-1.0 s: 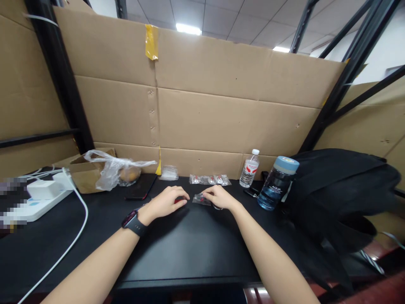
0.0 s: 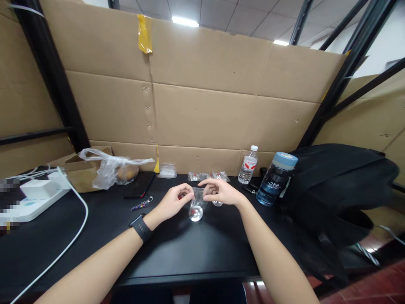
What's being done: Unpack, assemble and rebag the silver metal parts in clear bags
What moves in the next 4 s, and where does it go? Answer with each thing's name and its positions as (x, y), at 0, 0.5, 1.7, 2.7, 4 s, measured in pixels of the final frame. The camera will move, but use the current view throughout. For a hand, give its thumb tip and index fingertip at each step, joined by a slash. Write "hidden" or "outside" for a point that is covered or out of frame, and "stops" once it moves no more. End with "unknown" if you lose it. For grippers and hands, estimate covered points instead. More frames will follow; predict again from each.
clear plastic bag: (197, 202) (195, 194) (169, 173) hidden hidden
silver metal disc: (196, 213) (196, 218) (196, 216) (196, 188) hidden
silver metal disc: (196, 215) (195, 226) (195, 226) (195, 226) (194, 207)
left hand: (194, 194)/(194, 196) (191, 191)/(186, 179) (170, 181)/(171, 178) (195, 193)/(197, 191) (196, 204)/(198, 206)
right hand: (204, 201)/(198, 187) (203, 196)/(200, 177) (208, 219)/(189, 208) (194, 200)/(194, 187) (194, 221)/(194, 209)

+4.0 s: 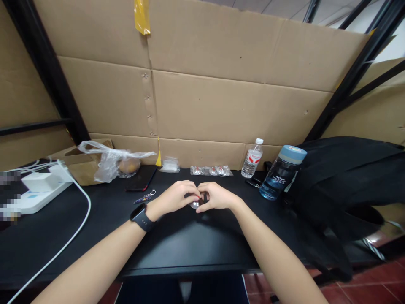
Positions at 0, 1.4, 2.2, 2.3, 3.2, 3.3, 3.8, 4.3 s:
clear plastic bag: (215, 171) (215, 171) (221, 174) (223, 175) (204, 204) (204, 201) (199, 185) (180, 161)
silver metal disc: (197, 201) (220, 193) stops
left hand: (200, 198)/(202, 200) (181, 190)/(183, 191) (186, 192)/(186, 193) (185, 192)/(187, 193) (197, 197)/(196, 201) (197, 193)/(196, 197) (198, 192)/(196, 179) (180, 172)/(185, 170)
right hand: (197, 214)/(197, 203) (217, 188)/(216, 182) (226, 177)/(223, 173) (228, 173)/(224, 172) (203, 189)/(201, 189) (204, 182)/(202, 181) (205, 180)/(207, 169) (207, 175)/(206, 167)

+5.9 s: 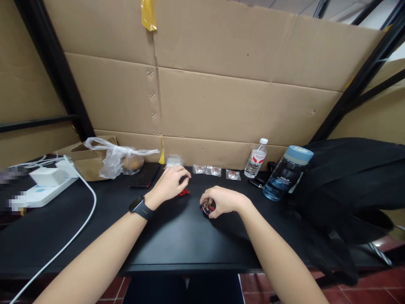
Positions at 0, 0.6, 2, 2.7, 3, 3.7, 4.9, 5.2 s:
clear plastic bag: (233, 175) (233, 175) (233, 175) (233, 175) (233, 175) (233, 175) (230, 174) (218, 175)
silver metal disc: (208, 206) (218, 196) (206, 181) (222, 191) hidden hidden hidden hidden
silver metal disc: (208, 209) (218, 200) (215, 215) (215, 215) (213, 213) (198, 181) (223, 194) (223, 194)
small red plastic piece: (211, 208) (211, 208) (193, 181) hidden hidden hidden hidden hidden
small red plastic piece: hidden hidden (215, 217) (215, 217) (215, 213) (199, 181) hidden hidden
left hand: (187, 179)/(190, 179) (198, 195)/(201, 196) (189, 181)/(187, 182) (183, 186)/(181, 189) (186, 186)/(184, 189) (195, 184)/(197, 186) (180, 183)/(181, 185) (191, 180)/(194, 177)
right hand: (211, 217)/(201, 207) (220, 213)/(208, 196) (203, 189)/(201, 178) (224, 200)/(219, 188) (218, 229)/(210, 211) (195, 189)/(200, 178) (233, 177)/(231, 173) (220, 177)/(220, 172)

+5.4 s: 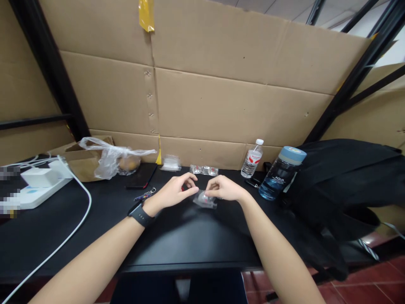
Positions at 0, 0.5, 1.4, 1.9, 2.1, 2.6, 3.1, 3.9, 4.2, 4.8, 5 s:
clear plastic bag: (205, 199) (205, 200) (198, 180) (176, 159) (173, 163) (174, 163) (173, 163) hidden hidden hidden hidden
clear plastic bag: (211, 171) (211, 171) (211, 171) (211, 171) (211, 171) (211, 171) (212, 171) (209, 173) (205, 174) (200, 170) (198, 173)
silver metal disc: (205, 198) (201, 206) (201, 209) stops
silver metal disc: hidden (202, 208) (202, 217) stops
left hand: (199, 190)/(199, 182) (198, 211)/(206, 183) (194, 184)/(194, 178) (175, 167)/(180, 167) (168, 169)/(173, 168) (174, 174)/(175, 170) (175, 174)/(178, 169) (194, 177)/(197, 169) (192, 173)/(196, 165) (189, 172)/(191, 171) (194, 177)/(194, 174)
right hand: (205, 196)/(206, 195) (207, 187)/(208, 192) (204, 184)/(205, 172) (209, 174)/(211, 168) (216, 175)/(215, 172) (218, 176)/(212, 171) (216, 176)/(211, 171) (212, 175)/(214, 170) (207, 176)/(210, 172) (207, 174)/(211, 174) (205, 176)/(210, 176)

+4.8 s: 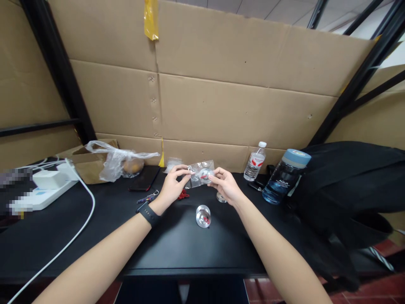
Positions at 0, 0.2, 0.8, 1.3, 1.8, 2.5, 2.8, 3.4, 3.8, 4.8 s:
clear plastic bag: (202, 173) (200, 176) (229, 178) (234, 177) stops
silver metal disc: (204, 175) (201, 179) (201, 187) (203, 191) (205, 183) (221, 185) (223, 195) (222, 198) hidden hidden
silver metal disc: (204, 177) (201, 180) (201, 189) (203, 193) (203, 194) (203, 194) (203, 194) (202, 194) (203, 194) (222, 188)
small red plastic piece: hidden hidden hidden hidden (203, 196) (203, 196) (203, 196) (203, 195) (203, 195) (183, 191)
left hand: (191, 174)/(194, 173) (197, 180)/(196, 177) (197, 187)/(196, 189) (199, 190)/(195, 195) (199, 188)/(202, 183) (183, 186)/(182, 187) (184, 189)/(185, 190) (200, 195)/(202, 198) (201, 195)/(203, 197) (179, 191)/(184, 190)
right hand: (210, 177)/(214, 177) (208, 179)/(212, 179) (234, 174)/(238, 169) (200, 199)/(198, 189) (203, 190)/(202, 176) (220, 193)/(216, 184) (226, 202)/(221, 192) (215, 194)/(212, 188) (206, 202)/(203, 194) (224, 195)/(217, 185)

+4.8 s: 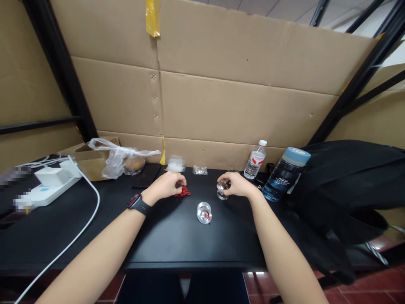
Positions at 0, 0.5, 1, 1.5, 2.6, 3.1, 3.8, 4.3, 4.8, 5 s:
silver metal disc: (204, 209) (206, 211) (204, 197) (204, 184) (222, 192) (222, 191) hidden hidden hidden hidden
silver metal disc: (205, 217) (205, 217) (205, 217) (205, 217) (205, 217) (209, 207) (206, 184) (202, 182) (223, 193) (222, 193)
small red plastic piece: hidden hidden (205, 210) (205, 210) (205, 210) (203, 211) (201, 193) (199, 181) (183, 188) (182, 189)
left hand: (181, 188)/(185, 187) (209, 217)/(210, 219) (206, 193)/(206, 194) (203, 185)/(199, 182) (199, 199)/(204, 199) (208, 207)/(207, 210) (200, 185)/(201, 185) (200, 180)/(200, 180) (184, 185)/(186, 186) (182, 188)/(184, 190)
right hand: (224, 192)/(218, 183) (223, 202)/(215, 188) (204, 209)/(204, 198) (200, 198)/(199, 182) (226, 202)/(227, 193) (217, 206)/(209, 186) (208, 193)/(204, 181) (195, 189)/(195, 179) (220, 183)/(220, 183) (221, 191)/(221, 190)

